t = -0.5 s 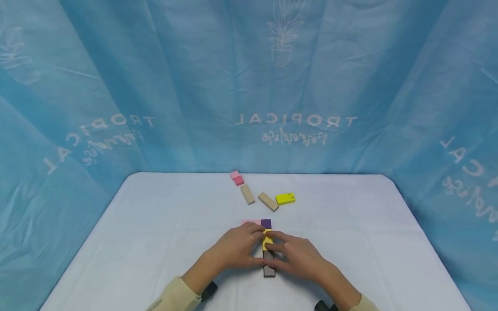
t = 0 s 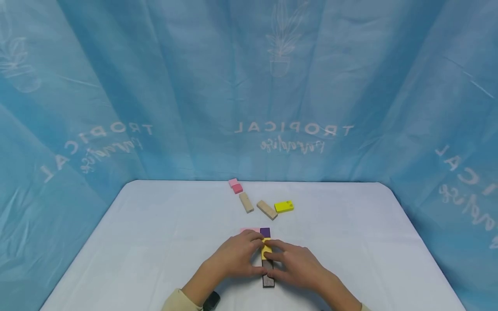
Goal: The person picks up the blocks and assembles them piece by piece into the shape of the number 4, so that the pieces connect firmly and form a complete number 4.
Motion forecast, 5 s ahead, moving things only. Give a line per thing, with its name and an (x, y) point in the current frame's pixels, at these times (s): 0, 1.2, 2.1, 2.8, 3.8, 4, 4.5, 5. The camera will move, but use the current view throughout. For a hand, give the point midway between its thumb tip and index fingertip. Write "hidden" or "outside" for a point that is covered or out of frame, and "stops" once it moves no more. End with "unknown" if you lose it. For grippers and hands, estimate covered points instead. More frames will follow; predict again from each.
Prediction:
right hand: (259, 263) (259, 263) (262, 255) (278, 226) (282, 209) stops

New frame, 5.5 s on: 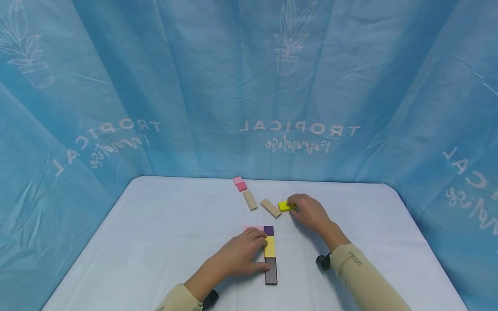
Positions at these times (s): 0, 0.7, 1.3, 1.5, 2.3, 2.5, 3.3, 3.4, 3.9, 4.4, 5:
bright yellow rectangular block: (288, 206) (289, 207) (291, 211) (291, 212) (289, 220) (287, 225) (283, 231) stops
right hand: (283, 208) (284, 209) (286, 213) (285, 214) (284, 223) (282, 227) (277, 233) (277, 234) (277, 227) (272, 214) (268, 210)

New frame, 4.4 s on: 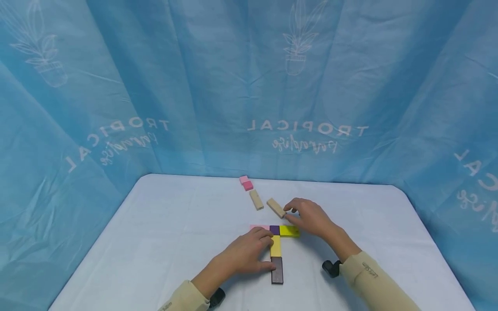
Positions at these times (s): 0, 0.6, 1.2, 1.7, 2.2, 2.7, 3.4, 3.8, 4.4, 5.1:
right hand: (278, 214) (274, 209) (271, 204) (269, 203) (267, 204) (269, 205) (266, 207) (265, 209) stops

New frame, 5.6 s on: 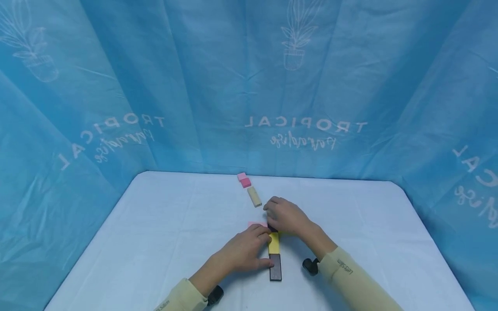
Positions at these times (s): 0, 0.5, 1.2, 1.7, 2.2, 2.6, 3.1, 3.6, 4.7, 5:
right hand: (261, 212) (264, 221) (265, 236) (264, 239) stops

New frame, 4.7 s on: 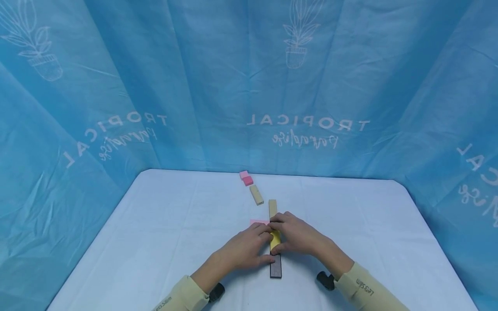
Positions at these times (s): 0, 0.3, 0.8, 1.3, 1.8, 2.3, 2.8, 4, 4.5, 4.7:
left hand: (269, 248) (269, 247) (268, 243) (259, 228) (247, 203) (243, 196) (241, 187) (243, 180) stops

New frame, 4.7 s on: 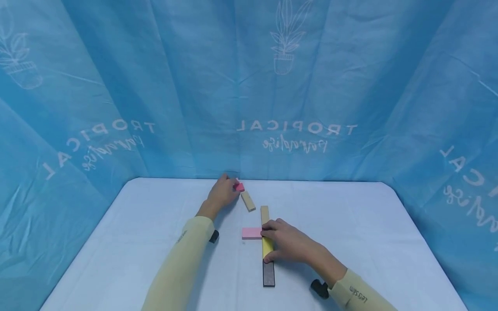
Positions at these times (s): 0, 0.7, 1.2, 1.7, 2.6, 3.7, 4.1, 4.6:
dark pink square block: (240, 187) (237, 191) (236, 192) (235, 194) (231, 197) (232, 215) (233, 221) (234, 227)
left hand: (234, 188) (231, 194) (229, 195) (229, 197) (225, 199) (227, 215) (227, 220) (229, 227)

